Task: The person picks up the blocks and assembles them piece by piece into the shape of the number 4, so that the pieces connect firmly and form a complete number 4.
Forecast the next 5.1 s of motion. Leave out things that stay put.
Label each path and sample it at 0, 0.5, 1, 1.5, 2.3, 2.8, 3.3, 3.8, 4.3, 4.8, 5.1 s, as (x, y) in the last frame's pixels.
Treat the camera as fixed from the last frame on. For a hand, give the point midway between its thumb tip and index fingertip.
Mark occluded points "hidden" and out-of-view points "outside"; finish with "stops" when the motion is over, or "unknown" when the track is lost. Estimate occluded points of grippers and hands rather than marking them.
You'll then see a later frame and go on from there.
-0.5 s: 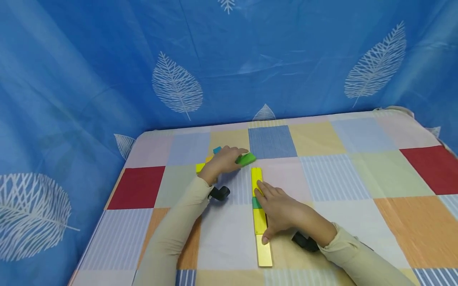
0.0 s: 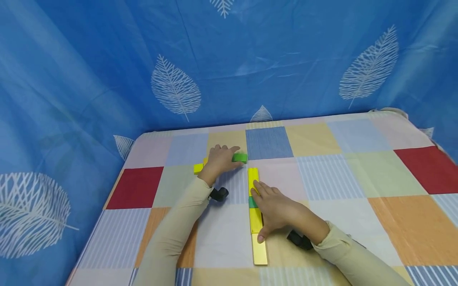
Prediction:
green rectangular block: (238, 158) (240, 160) (230, 176) (237, 202) stops
left hand: (243, 157) (242, 159) (234, 177) (239, 202) (243, 202) (243, 203) (243, 197) (215, 171) (202, 170) stops

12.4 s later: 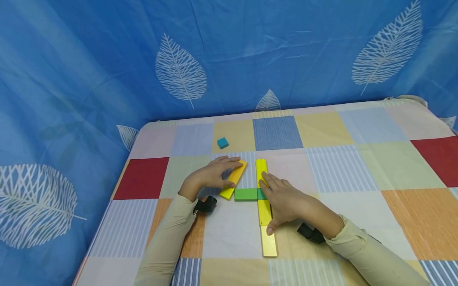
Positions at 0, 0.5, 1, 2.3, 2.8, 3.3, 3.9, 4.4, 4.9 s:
small teal square block: (223, 143) (223, 143) (223, 144) (248, 150) (248, 151) (248, 154) stops

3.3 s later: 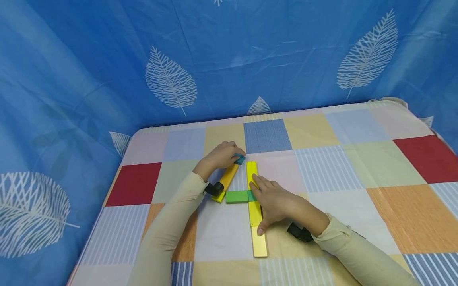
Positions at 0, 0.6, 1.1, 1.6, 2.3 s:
left hand: (244, 157) (242, 160) (243, 159) (238, 172) (233, 182)

